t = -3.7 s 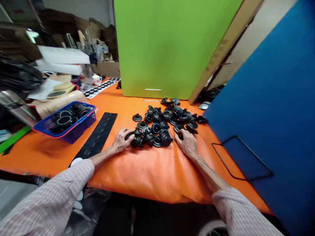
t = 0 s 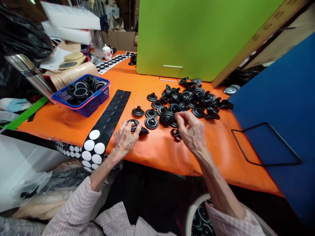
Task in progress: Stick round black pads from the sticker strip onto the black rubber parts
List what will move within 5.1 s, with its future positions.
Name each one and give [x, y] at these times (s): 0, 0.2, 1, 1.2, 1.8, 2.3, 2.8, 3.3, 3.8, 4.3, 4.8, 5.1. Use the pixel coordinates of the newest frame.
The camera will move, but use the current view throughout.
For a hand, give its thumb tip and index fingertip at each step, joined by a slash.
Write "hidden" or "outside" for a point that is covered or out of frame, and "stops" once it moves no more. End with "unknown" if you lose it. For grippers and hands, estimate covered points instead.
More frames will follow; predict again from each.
black rubber disc with stem: [143, 131] [145, 132] [143, 140] [139, 135] [145, 146] [145, 147] [147, 149] [141, 150] [145, 149] [141, 151] [142, 151] [145, 144]
small black plastic nut: hidden [179, 138] [168, 146] [166, 146] [155, 150] hidden hidden hidden hidden hidden hidden hidden
left hand: [140, 125]/[135, 127] [146, 131]/[143, 134] [139, 139]/[142, 132] [140, 141]/[142, 131] [147, 145]/[150, 144] [152, 151]/[151, 145] [150, 155]/[150, 146] [150, 156]/[146, 146] [149, 156]/[147, 146] [142, 144]/[147, 147] [143, 146]/[145, 150] [138, 129]/[134, 129]
right hand: [175, 118]/[171, 119] [180, 139]/[178, 138] [171, 143]/[165, 142] [166, 148]/[163, 144] [153, 154]/[153, 146] [152, 157]/[150, 147] [151, 152]/[152, 148] [149, 155]/[148, 151] [149, 153]/[150, 148] [151, 149]/[147, 144] [141, 153]/[142, 150] [145, 143]/[147, 141]

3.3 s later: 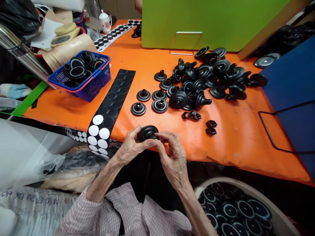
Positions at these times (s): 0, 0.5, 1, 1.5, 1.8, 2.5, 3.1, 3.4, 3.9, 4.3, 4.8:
black rubber disc with stem: [148, 134] [153, 134] [149, 136] [150, 136] [153, 128] [152, 127] [152, 127] [152, 127] [152, 127] [150, 128] [140, 109]
black rubber disc with stem: [138, 109] [138, 109] [138, 109] [138, 109] [138, 108] [141, 132] [147, 135] [147, 136] [148, 139] [132, 129] [140, 131]
small black plastic nut: hidden hidden hidden hidden [188, 114] [176, 122] [157, 141] hidden hidden hidden hidden
left hand: [159, 141]/[154, 131] [158, 141]/[155, 131] [149, 129]/[154, 132] [150, 131]/[153, 135] [144, 113]/[140, 113] [147, 132]/[141, 123] [152, 143]/[149, 127] [153, 143]/[151, 127] [153, 146]/[151, 133] [125, 122]/[132, 124] [141, 132]/[141, 128]
right hand: [157, 140]/[156, 135] [157, 138]/[158, 132] [160, 134]/[154, 129] [148, 138]/[150, 135] [152, 128]/[154, 125] [176, 126]/[174, 120] [156, 144]/[156, 138] [155, 147]/[153, 137] [153, 144]/[155, 136] [152, 131]/[153, 124] [141, 136]/[141, 132]

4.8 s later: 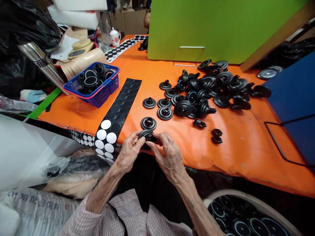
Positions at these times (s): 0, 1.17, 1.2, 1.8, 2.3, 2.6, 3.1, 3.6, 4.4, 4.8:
black rubber disc with stem: [147, 137] [159, 124] stops
black rubber disc with stem: [165, 113] [173, 118] [170, 122] [162, 141] [161, 142] [162, 143] [164, 143] [165, 142] [169, 144] [167, 128]
small black plastic nut: [217, 140] [217, 140] [217, 140] [192, 140] [187, 141] [174, 146] hidden hidden hidden hidden
left hand: [148, 137]/[148, 134] [157, 123]/[154, 123] [161, 125]/[159, 125] [164, 136]/[166, 139] [165, 138]/[165, 139] [167, 141]/[168, 140] [174, 148]/[171, 139] [168, 143]/[170, 138] [172, 140]/[175, 140] [165, 125]/[161, 118]
right hand: [149, 141]/[149, 137] [174, 120]/[171, 116] [174, 124]/[170, 119] [198, 138]/[194, 141] [184, 142]/[181, 138] [171, 149]/[170, 140] [175, 148]/[174, 137] [172, 146]/[168, 142] [172, 145]/[172, 142] [168, 101]/[164, 99]

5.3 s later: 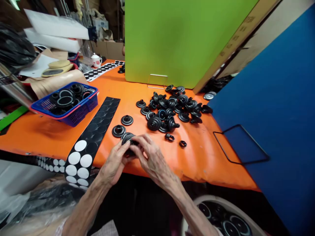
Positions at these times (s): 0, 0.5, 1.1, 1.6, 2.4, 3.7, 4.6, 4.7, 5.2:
black rubber disc with stem: [143, 144] [142, 144] [142, 144] [142, 144] [142, 144] [145, 140] stops
black rubber disc with stem: [131, 148] [134, 158] [138, 160] [138, 161] [140, 160] [133, 146] stops
black rubber disc with stem: [127, 120] [127, 120] [127, 120] [127, 120] [127, 120] [128, 120] [134, 167] [134, 167] [136, 165]
small black plastic nut: [171, 139] [169, 148] [155, 161] hidden hidden hidden hidden hidden hidden
small black plastic nut: hidden [168, 137] [168, 137] [168, 137] [168, 137] [168, 137] [150, 163] [146, 167] hidden
left hand: [133, 140]/[137, 138] [136, 153]/[139, 155] [142, 158]/[143, 156] [145, 162]/[145, 156] [140, 156]/[146, 153] [131, 119]/[128, 116] [135, 167]/[133, 157] [136, 165]/[133, 156] [142, 166]/[136, 155]
right hand: [140, 139]/[136, 136] [168, 147]/[166, 150] [155, 162]/[153, 156] [147, 168]/[143, 156] [148, 162]/[147, 151] [148, 141]/[148, 137] [152, 165]/[152, 159] [147, 172]/[148, 164] [143, 175]/[140, 162]

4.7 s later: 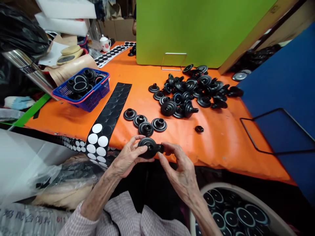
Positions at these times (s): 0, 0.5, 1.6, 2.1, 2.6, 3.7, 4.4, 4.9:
black rubber disc with stem: [146, 129] [146, 129] [146, 129] [146, 129] [146, 129] [140, 122] stops
black rubber disc with stem: [147, 148] [149, 146] [149, 146] [147, 144] [145, 146] [155, 129] stops
black rubber disc with stem: [168, 108] [168, 108] [168, 108] [168, 108] [168, 108] [179, 111] [161, 154] [148, 144]
black rubber disc with stem: hidden hidden hidden hidden hidden [187, 107] [178, 144] [173, 120]
left hand: [149, 146]/[146, 139] [155, 147]/[149, 138] [146, 140]/[151, 140] [148, 142]/[152, 146] [148, 142]/[151, 145] [140, 119]/[139, 118] [160, 149]/[166, 141] [147, 137]/[149, 140]
right hand: [160, 153]/[161, 145] [156, 155]/[153, 144] [155, 146]/[153, 148] [146, 148]/[150, 146] [145, 148]/[147, 143] [189, 111]/[185, 113] [166, 141]/[173, 135] [200, 128]/[195, 128]

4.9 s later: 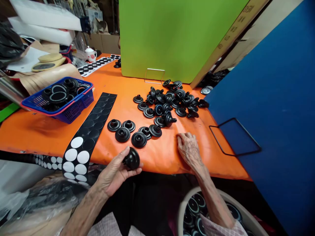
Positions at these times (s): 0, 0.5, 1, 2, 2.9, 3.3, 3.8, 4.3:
black rubber disc with stem: [131, 159] [132, 160] [129, 164] [138, 164] [132, 162] [130, 162] stops
small black plastic nut: [180, 138] [161, 149] [146, 163] hidden hidden hidden [144, 164] hidden
left hand: [130, 150]/[132, 153] [128, 153]/[132, 154] [133, 160]/[132, 157] [143, 168]/[142, 158] [137, 167]/[135, 158] [131, 157]/[135, 155] [131, 156]/[133, 154] [136, 161]/[133, 155]
right hand: [178, 138]/[174, 138] [163, 145]/[158, 144] [147, 166]/[144, 158] [144, 166]/[141, 156] [139, 164]/[138, 158] [135, 169]/[137, 155] [141, 168]/[140, 155] [137, 169]/[136, 156]

